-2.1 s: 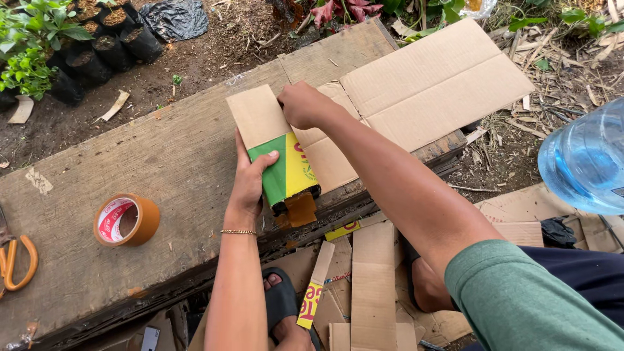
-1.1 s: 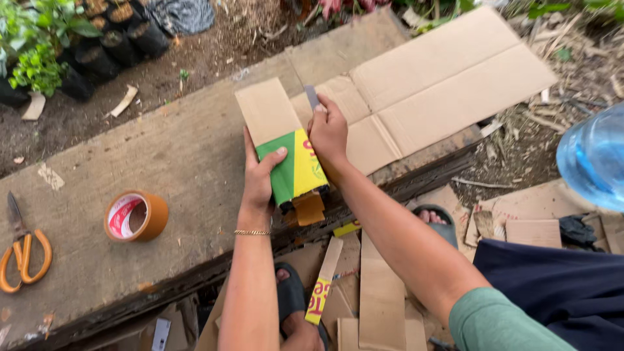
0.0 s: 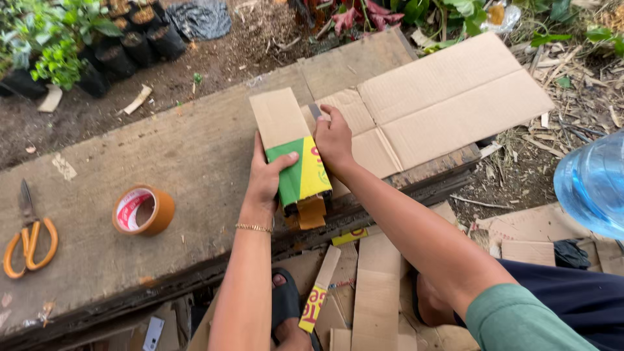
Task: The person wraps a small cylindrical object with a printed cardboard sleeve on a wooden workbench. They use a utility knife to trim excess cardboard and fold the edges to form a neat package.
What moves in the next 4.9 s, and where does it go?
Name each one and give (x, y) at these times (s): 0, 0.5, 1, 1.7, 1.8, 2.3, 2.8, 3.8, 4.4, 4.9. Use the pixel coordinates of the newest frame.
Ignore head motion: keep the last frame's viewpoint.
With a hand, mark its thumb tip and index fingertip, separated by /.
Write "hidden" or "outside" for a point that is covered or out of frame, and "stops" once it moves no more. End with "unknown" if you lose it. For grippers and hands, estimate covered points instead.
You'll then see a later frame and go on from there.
metal utility knife blade: (316, 112) hidden hidden hidden hidden hidden (345, 175) (327, 101) (337, 151) (336, 156)
right hand: (320, 119)/(320, 106) (307, 118)/(306, 114) (301, 118)/(292, 111) (310, 140)/(309, 143) (317, 152)/(308, 149) (337, 207)/(332, 202) (368, 163)/(362, 152) (312, 113)/(307, 105) (328, 164)/(323, 166) (395, 119)/(385, 93)

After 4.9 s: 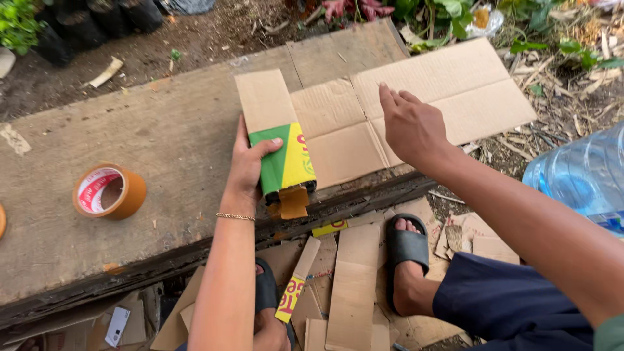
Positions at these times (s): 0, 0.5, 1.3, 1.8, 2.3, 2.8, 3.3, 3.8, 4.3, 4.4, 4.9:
package wrapped in green and yellow printed cardboard: (276, 137) (283, 139) (285, 139) (284, 135) (282, 139) (287, 138) (294, 140) (291, 142) (294, 143) (299, 143) (298, 137)
metal utility knife blade: (344, 143) (377, 138) stops
left hand: (279, 143)/(260, 107) (282, 143)/(254, 111) (262, 134)/(253, 120) (259, 126)/(267, 125) (254, 137)/(282, 141) (276, 139)/(286, 137) (275, 140)/(288, 134) (279, 151)/(287, 138) (283, 153)/(292, 139) (292, 151)/(294, 136) (298, 146)/(293, 129)
right hand: (390, 110)/(381, 83) (292, 114)/(298, 140) (298, 110)/(307, 133) (310, 112)/(307, 135) (312, 121)/(296, 141) (322, 132)/(305, 146) (324, 135)/(303, 149) (325, 145)/(305, 160) (329, 140)/(334, 148) (332, 142)/(337, 148) (329, 132)/(330, 143)

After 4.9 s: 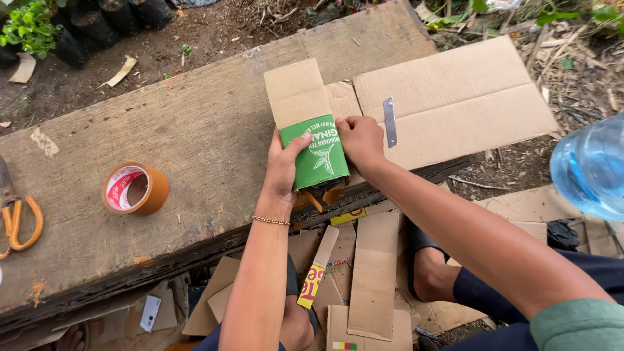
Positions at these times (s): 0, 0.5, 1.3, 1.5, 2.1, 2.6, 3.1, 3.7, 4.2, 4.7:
left hand: (308, 136)/(302, 118) (312, 132)/(303, 116) (285, 113)/(281, 92) (283, 111)/(283, 91) (295, 120)/(281, 92) (293, 119)/(281, 93) (267, 117)/(278, 95) (259, 103)/(270, 101) (266, 96)/(246, 86) (288, 107)/(265, 91)
right hand: (338, 119)/(339, 130) (339, 121)/(342, 134) (329, 127)/(321, 94) (324, 116)/(315, 91) (346, 96)/(321, 98) (325, 91)/(303, 110) (324, 97)/(302, 115) (325, 102)/(307, 116) (325, 98)/(308, 112) (327, 100)/(308, 111)

